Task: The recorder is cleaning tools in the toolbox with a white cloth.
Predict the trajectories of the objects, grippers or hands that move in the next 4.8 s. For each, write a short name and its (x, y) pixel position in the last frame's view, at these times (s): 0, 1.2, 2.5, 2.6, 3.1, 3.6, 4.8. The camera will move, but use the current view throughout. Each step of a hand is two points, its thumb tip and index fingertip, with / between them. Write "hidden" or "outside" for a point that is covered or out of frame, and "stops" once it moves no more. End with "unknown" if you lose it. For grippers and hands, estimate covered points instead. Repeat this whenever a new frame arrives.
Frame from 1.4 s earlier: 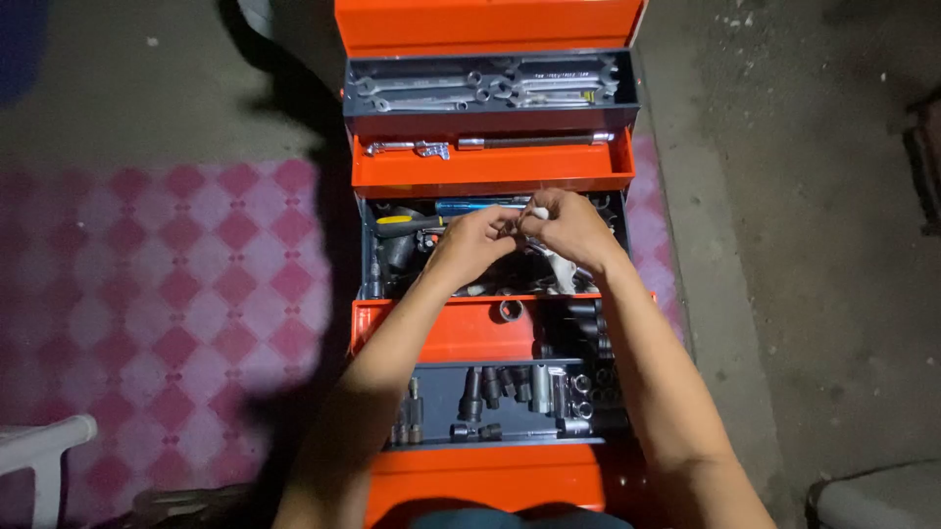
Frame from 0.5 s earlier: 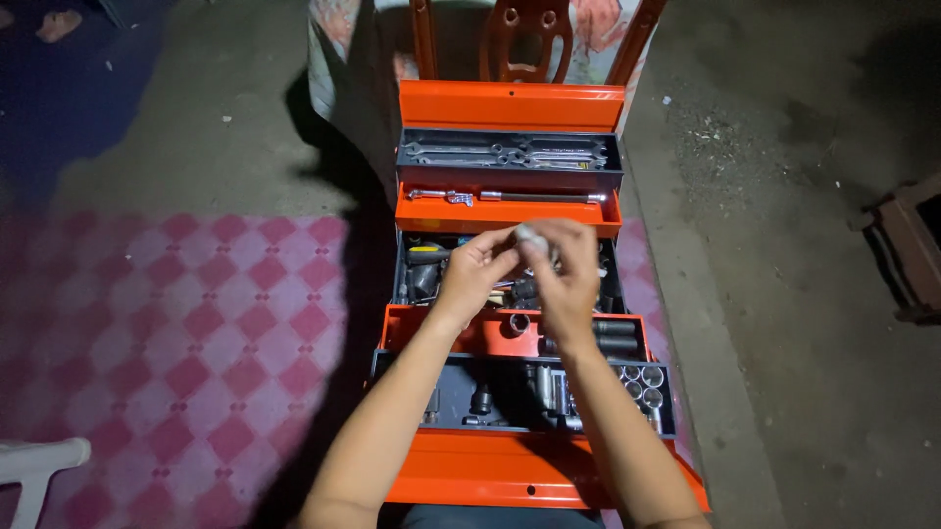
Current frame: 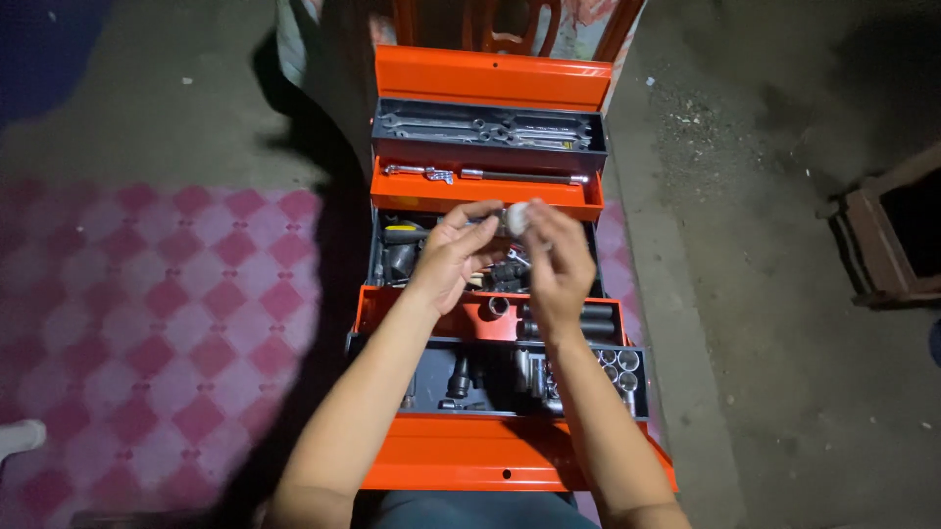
small chrome socket: (501, 220) (511, 232) (509, 234) (518, 239) (503, 243) (496, 228) hidden
white cleaning cloth: (518, 217) (523, 232) (515, 256) (512, 266) (495, 270) (564, 219) (532, 250)
left hand: (490, 222)/(497, 207) (503, 225)/(507, 214) (510, 246)/(504, 243) (513, 249)/(505, 243) (500, 252)/(497, 245) (506, 243)/(485, 214) (504, 241)/(516, 221)
right hand: (538, 228)/(538, 208) (506, 250)/(522, 232) (528, 230)/(515, 230) (532, 224)/(511, 254) (515, 240)/(495, 277) (556, 221)/(555, 217) (511, 257)/(510, 241)

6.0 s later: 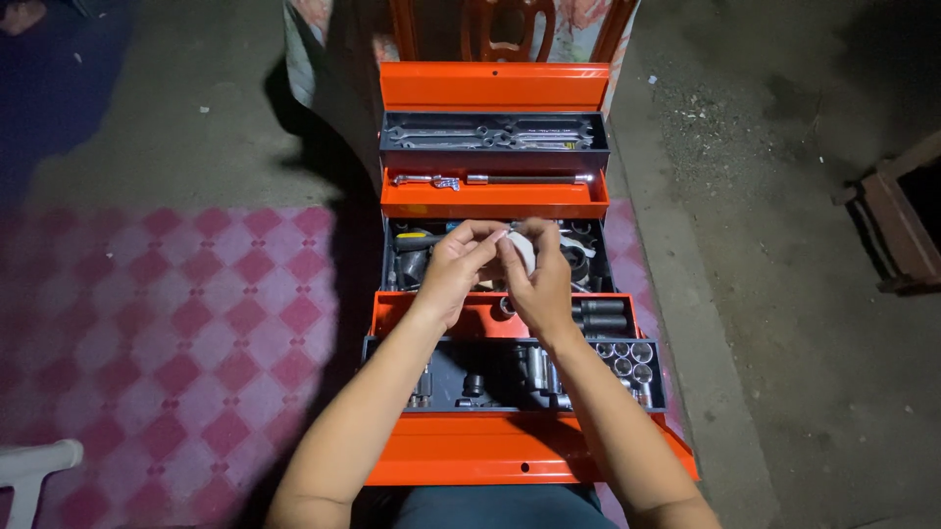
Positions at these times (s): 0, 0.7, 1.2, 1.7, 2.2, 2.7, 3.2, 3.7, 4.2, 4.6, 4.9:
small chrome socket: hidden (505, 248) (511, 246) (517, 245) (588, 274) (626, 317) (597, 347) hidden hidden hidden hidden
white cleaning cloth: (520, 248) (552, 233) (513, 258) (555, 258) hidden hidden hidden hidden hidden hidden hidden
left hand: (495, 236)/(504, 230) (497, 239)/(508, 230) (483, 231)/(487, 229) (515, 257)/(504, 221) (589, 288)/(587, 263) (623, 328)/(630, 307) (586, 354)/(598, 333) (558, 357)/(558, 341) (539, 351)/(539, 336) (541, 357)/(542, 345) (535, 355)/(532, 343)
right hand: (502, 242)/(519, 238) (533, 226)/(531, 227) (497, 260)/(503, 236) (530, 243)/(527, 248) (602, 267)/(599, 282) (635, 315)/(639, 314) (602, 347)/(609, 346) (579, 328)/(584, 319) (573, 343)/(571, 338) (578, 361)/(572, 344) (568, 364)/(564, 357)

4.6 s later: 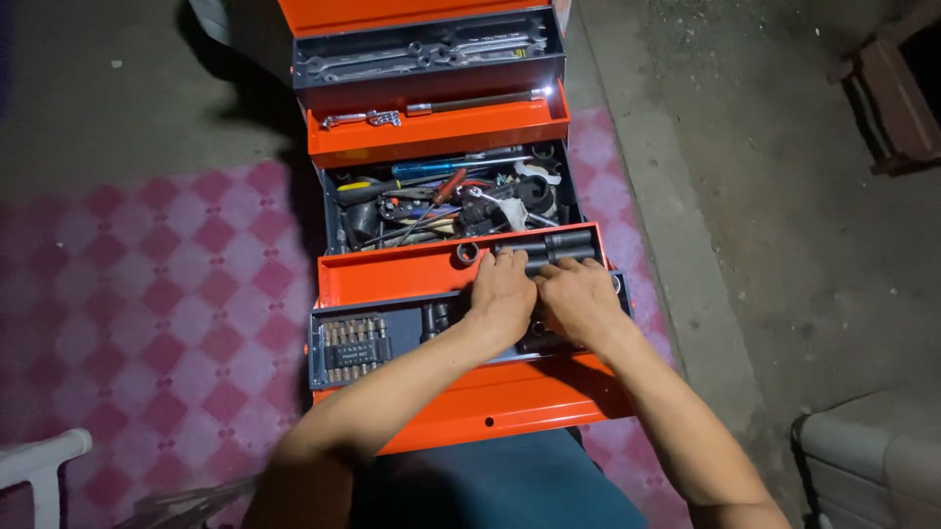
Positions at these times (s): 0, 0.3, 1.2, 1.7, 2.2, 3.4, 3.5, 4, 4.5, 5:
left hand: (515, 304)/(516, 290) (508, 303)/(506, 290) (517, 294)/(519, 293) (519, 294)/(521, 290) (441, 170)/(440, 167) (455, 248)/(453, 244) (461, 256)/(455, 251) (456, 256)/(452, 252) (455, 252)/(452, 251) (448, 254)/(438, 251)
right hand: (553, 305)/(545, 288) (543, 308)/(540, 301) (545, 306)/(545, 295) (546, 300)/(558, 297) (499, 173)/(502, 166) (495, 197)/(488, 192) (486, 199)/(487, 194) (485, 200)/(480, 197) (470, 223)/(469, 219) (475, 247)/(477, 242)

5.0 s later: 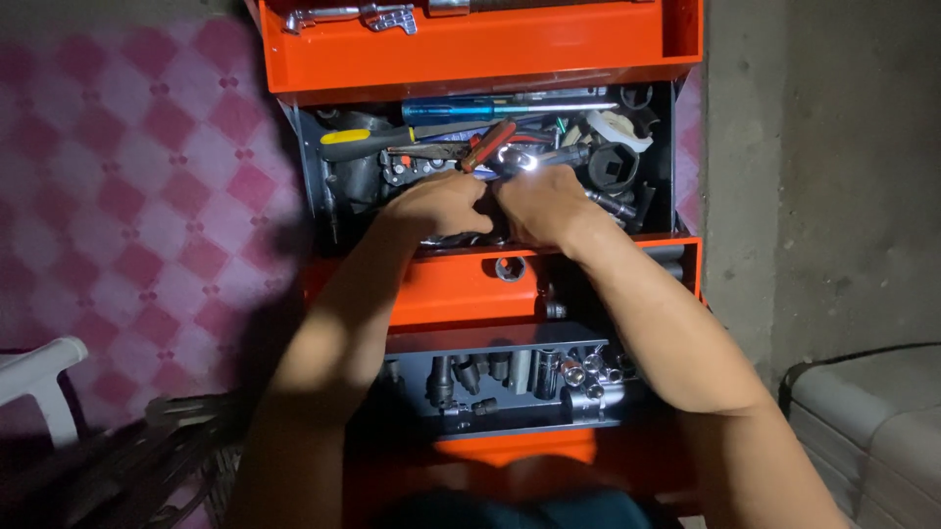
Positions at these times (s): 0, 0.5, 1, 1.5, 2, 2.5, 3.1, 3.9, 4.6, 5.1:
white cleaning cloth: hidden hidden (625, 81) (620, 82) (629, 132) (567, 210) (651, 203) (531, 202) (491, 288) (763, 124)
silver combination wrench: (516, 203) (507, 185) (491, 87) (535, 93) (514, 169) (518, 186) (559, 211) (485, 181) (471, 217) (607, 227)
left hand: (483, 225)/(469, 211) (498, 202)/(493, 195) (489, 103)/(491, 103) (531, 120)/(532, 109) (517, 167)/(535, 126) (497, 185)/(523, 145) (547, 222)/(567, 181) (488, 177)/(520, 162) (436, 131)/(471, 119) (556, 255)/(587, 252)
right hand: (519, 222)/(522, 211) (536, 177)/(534, 163) (617, 75)/(636, 27) (625, 74)/(662, 3) (624, 124)/(659, 91) (537, 267)/(514, 244) (581, 241)/(596, 229) (513, 220)/(515, 196) (501, 300)/(494, 302) (728, 131)/(748, 107)

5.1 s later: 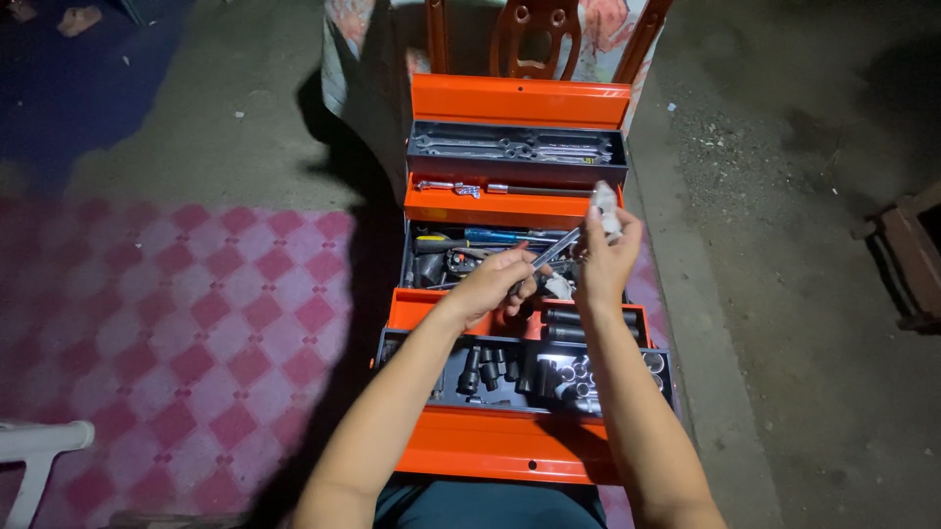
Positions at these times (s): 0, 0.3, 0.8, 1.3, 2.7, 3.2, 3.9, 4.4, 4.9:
white cleaning cloth: (606, 210) (612, 198) (513, 219) (512, 223) (578, 195) (483, 247) (520, 243) (561, 221) (552, 245)
silver combination wrench: (553, 251) (550, 236) (536, 215) (541, 219) (543, 234) (510, 220) (526, 220) (527, 245) (512, 234)
left hand: (531, 266)/(547, 273) (522, 249)/(538, 246) (482, 212)/(511, 251) (491, 218)/(521, 246) (518, 251)/(523, 226) (448, 211)/(479, 204) (502, 233)/(495, 209) (501, 242)/(529, 252) (506, 248)/(511, 243)
right hand: (592, 210)/(601, 208) (613, 205)/(622, 198) (537, 236)/(538, 228) (532, 258)/(521, 226) (598, 216)/(598, 191) (498, 249)/(496, 241) (523, 225)/(512, 218) (568, 204)/(558, 206) (559, 221)/(548, 206)

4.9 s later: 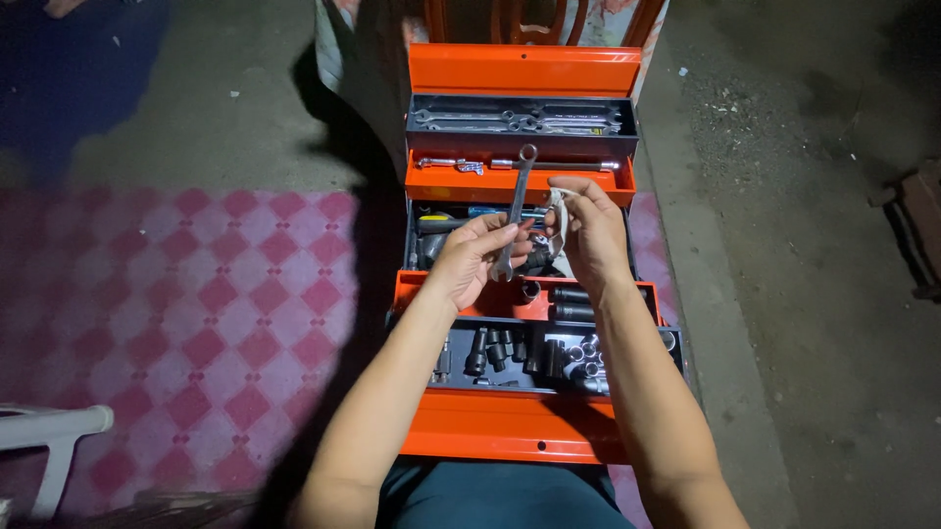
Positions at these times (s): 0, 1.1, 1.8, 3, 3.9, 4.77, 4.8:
white cleaning cloth: (559, 220) (582, 207) (597, 208) hidden hidden hidden hidden
silver combination wrench: (516, 210) (531, 230) (521, 195) (474, 130) (461, 149) (460, 139) (460, 139)
left hand: (511, 225)/(515, 220) (519, 241)/(525, 228) (465, 206)/(473, 167) (440, 126)/(430, 118) (425, 151)/(419, 152) stops
right hand: (566, 195)/(554, 180) (550, 193)/(558, 162) (577, 206)/(574, 180) (517, 132)/(522, 133) (496, 156)/(502, 147) (488, 153)/(495, 151) (487, 153)/(496, 150)

